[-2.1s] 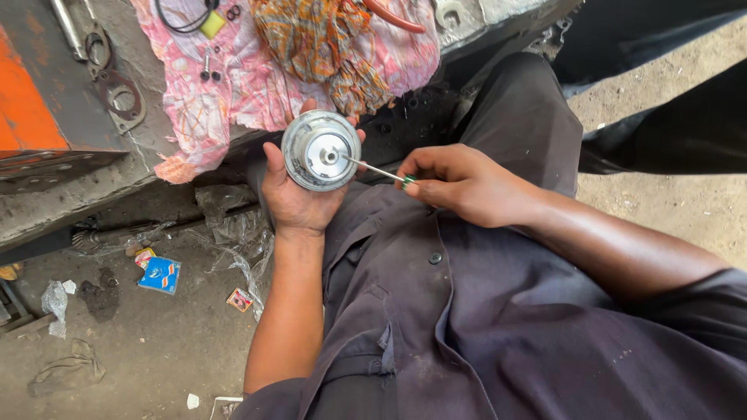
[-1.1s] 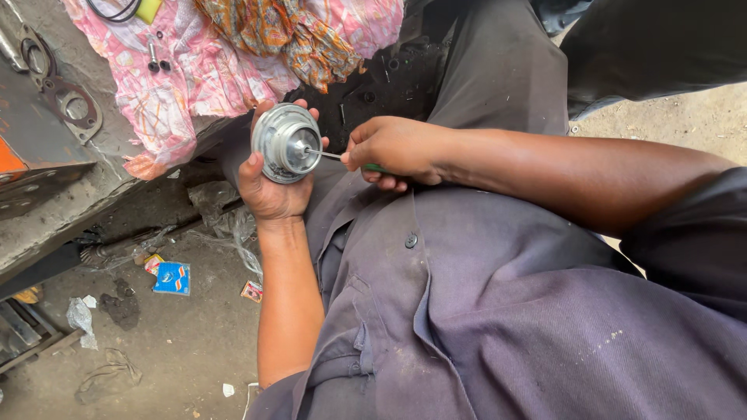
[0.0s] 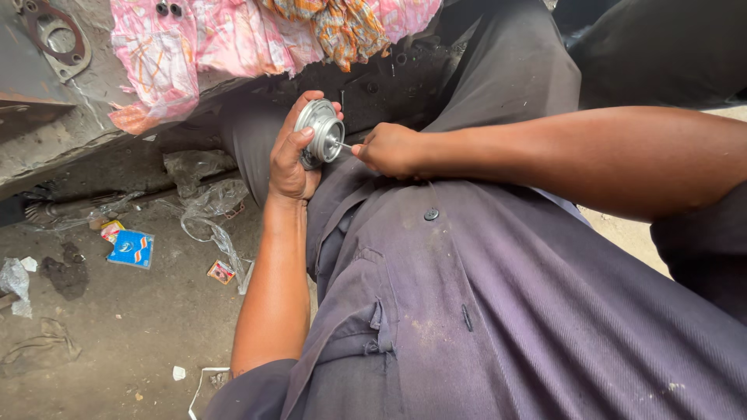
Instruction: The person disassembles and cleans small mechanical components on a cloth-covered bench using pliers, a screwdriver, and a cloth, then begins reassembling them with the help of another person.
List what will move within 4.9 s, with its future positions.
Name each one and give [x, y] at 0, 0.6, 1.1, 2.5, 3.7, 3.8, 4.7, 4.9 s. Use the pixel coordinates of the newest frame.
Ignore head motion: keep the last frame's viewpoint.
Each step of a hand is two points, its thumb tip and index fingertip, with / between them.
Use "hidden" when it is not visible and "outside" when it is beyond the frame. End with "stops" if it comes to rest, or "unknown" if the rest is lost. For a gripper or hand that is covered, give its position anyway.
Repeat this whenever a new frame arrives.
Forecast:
green-handled screwdriver: [349, 147] [360, 139] [348, 139] [355, 133] [354, 132] [353, 130] [355, 132] [349, 135]
left hand: [308, 129]/[319, 92] [298, 119]/[309, 87] [271, 129]/[303, 95] [281, 125]/[314, 92] [273, 124]/[303, 85] [273, 124]/[302, 85] [277, 126]/[306, 89] [278, 125]/[309, 91]
right hand: [353, 148]/[379, 169] [366, 152]/[377, 132] [349, 153]/[353, 124] [346, 143]/[354, 129] [338, 144]/[356, 128] stops

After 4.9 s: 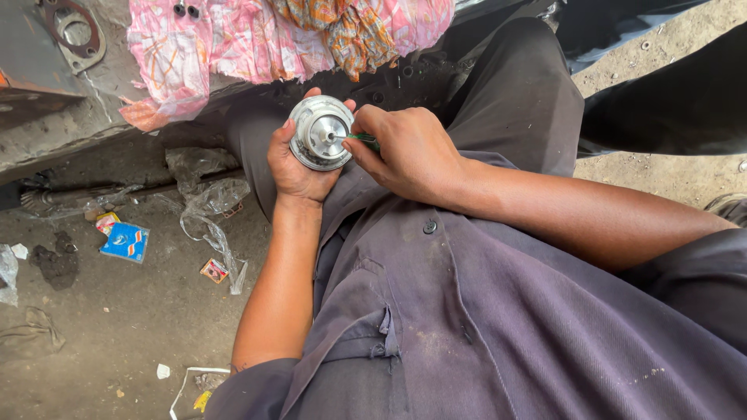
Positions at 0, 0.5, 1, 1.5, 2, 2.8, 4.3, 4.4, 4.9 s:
round silver metal cover: [322, 133] [323, 135] [323, 133] [318, 127] [309, 124] [288, 117] outside stops
green-handled screwdriver: [358, 136] [360, 143] [363, 137] outside outside outside stops
orange patterned rag: [341, 29] [341, 29] [341, 29] [341, 29] [341, 29] [341, 29] outside outside outside
left hand: [286, 121]/[318, 90] [289, 121]/[322, 94] [288, 120]/[320, 90] [285, 111]/[315, 84] [285, 105]/[313, 80] [257, 106]/[292, 73] outside outside outside
right hand: [348, 146]/[363, 133] [351, 152]/[357, 139] [359, 149]/[357, 133] [414, 3]/outside outside [388, 46]/outside [442, 66]/[446, 37] [439, 64]/[444, 34] [438, 25]/outside

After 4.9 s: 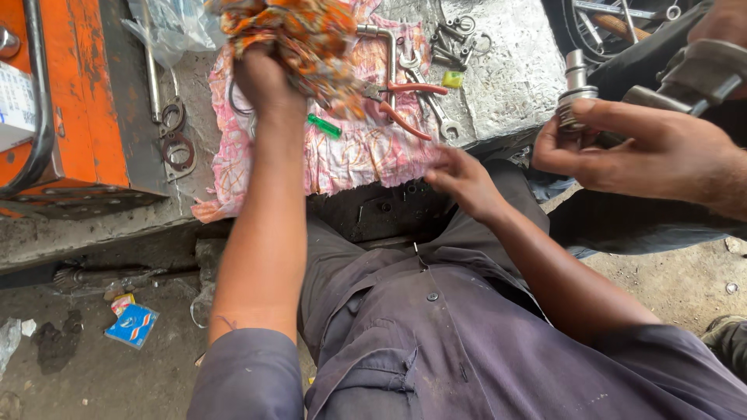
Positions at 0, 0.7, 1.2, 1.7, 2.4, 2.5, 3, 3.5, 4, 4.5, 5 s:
orange patterned rag: [298, 41] [389, 125] [294, 155] [226, 165] [217, 162] stops
cylindrical metal valve body: [694, 79] [694, 79] [694, 79] [694, 79] [694, 79] [694, 79] [678, 49] [677, 82] [703, 98] [728, 115] outside
left hand: [265, 38]/[266, 22] [412, 159]/[382, 110] [278, 149]/[265, 129] [248, 163]/[221, 142] [305, 139]/[272, 112] [402, 123]/[381, 78] [661, 59]/[672, 21] [675, 95]/[649, 84] [653, 98]/[627, 105] [649, 114]/[632, 122] [719, 148]/[727, 132]
right hand: [430, 174]/[432, 148] [417, 96]/[396, 110] [387, 185]/[369, 171] [444, 172]/[437, 173] [444, 180]/[436, 182] [446, 187]/[437, 188] [468, 205]/[459, 204] [601, 94]/[609, 92] [668, 61]/[688, 73] [655, 130]/[669, 151] [635, 315]/[579, 322]

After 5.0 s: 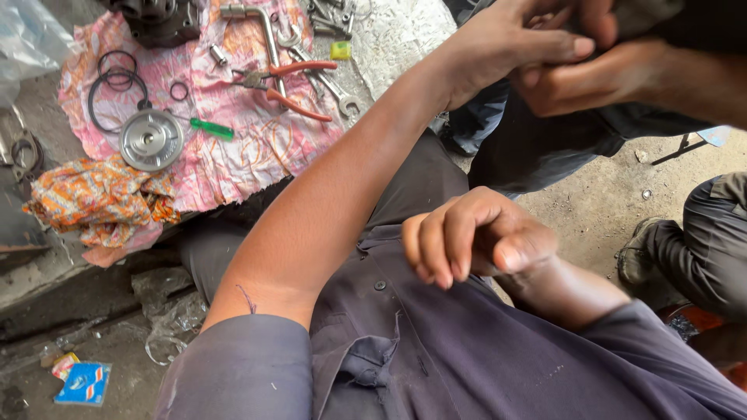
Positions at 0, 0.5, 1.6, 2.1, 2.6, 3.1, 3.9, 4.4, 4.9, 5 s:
cylindrical metal valve body: [624, 18] [523, 45] [383, 90] [344, 107] [289, 125] [245, 136] [244, 138] [249, 135] stops
left hand: [583, 49]/[593, 28] [498, 87]/[504, 38] [403, 119]/[394, 87] [364, 129]/[349, 97] [312, 134]/[286, 114] [265, 138]/[233, 127] [256, 144]/[220, 122] [264, 145]/[227, 121] stops
right hand: [513, 262]/[473, 280] [454, 216]/[434, 230] [389, 200]/[390, 210] [368, 208]/[370, 215] [353, 212]/[360, 218] [325, 188]/[335, 188] [325, 204]/[333, 203] [323, 206]/[333, 202] stops

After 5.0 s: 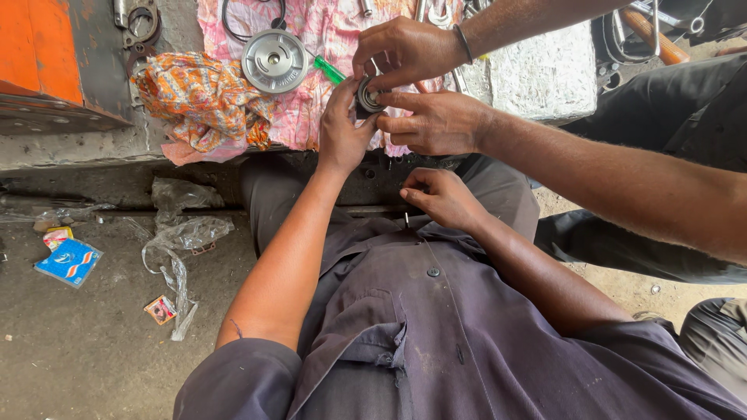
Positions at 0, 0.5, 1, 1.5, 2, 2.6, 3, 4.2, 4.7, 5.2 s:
small black O-ring: hidden hidden hidden hidden hidden hidden hidden [419, 100] [417, 115] [419, 116]
left hand: [381, 113]/[363, 74] [384, 113]/[361, 73] [368, 89]/[360, 72] [368, 90]/[359, 72] [386, 101]/[368, 63] [386, 100]/[367, 61] [390, 109]/[368, 63] [387, 111]/[368, 68] [387, 109]/[366, 72] [392, 107]/[363, 69]
right hand: [403, 194]/[409, 194] [404, 194]/[410, 194] [404, 197]/[410, 197] [405, 197]/[410, 196] [405, 194]/[410, 193] [405, 190]/[410, 189] [402, 98]/[406, 88] [428, 94]/[433, 95] [425, 110]/[429, 110] [427, 112]/[429, 113]

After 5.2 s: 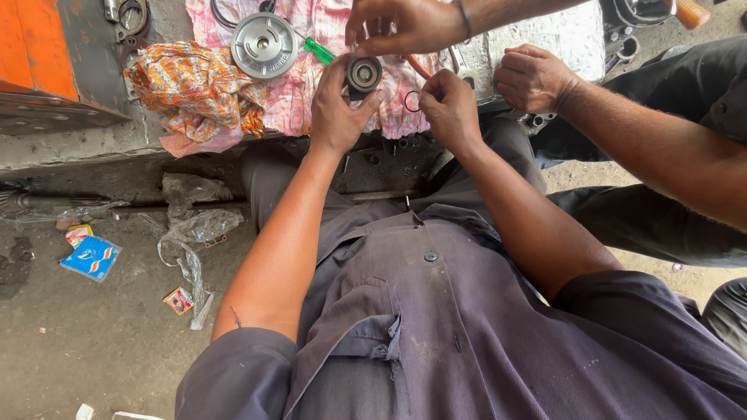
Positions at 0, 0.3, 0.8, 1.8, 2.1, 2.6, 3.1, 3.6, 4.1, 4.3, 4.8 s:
cylindrical metal valve body: [364, 73] [363, 74] [360, 77] [360, 69] [359, 69] [356, 70] [360, 67] [360, 68] [372, 67] [376, 66] [381, 74]
small black O-ring: [413, 100] [412, 102] [413, 106] [401, 6] [378, 4] [332, 0] outside outside outside outside hidden
left hand: [384, 92]/[353, 54] [371, 80]/[354, 56] [364, 78]/[357, 61] [381, 84]/[351, 51] [380, 84]/[352, 54] [373, 82]/[352, 52] [372, 83]/[353, 52] [375, 82]/[354, 52] [387, 85]/[362, 55] [391, 84]/[363, 55] [393, 91]/[369, 60]
right hand: [422, 95]/[425, 97] [422, 98]/[425, 98] [422, 101]/[425, 100] [414, 1]/outside outside [369, 76]/[370, 57] [362, 83]/[365, 55] [362, 85]/[368, 57] [387, 88]/[392, 71] [391, 91]/[391, 73] [396, 94]/[392, 81]

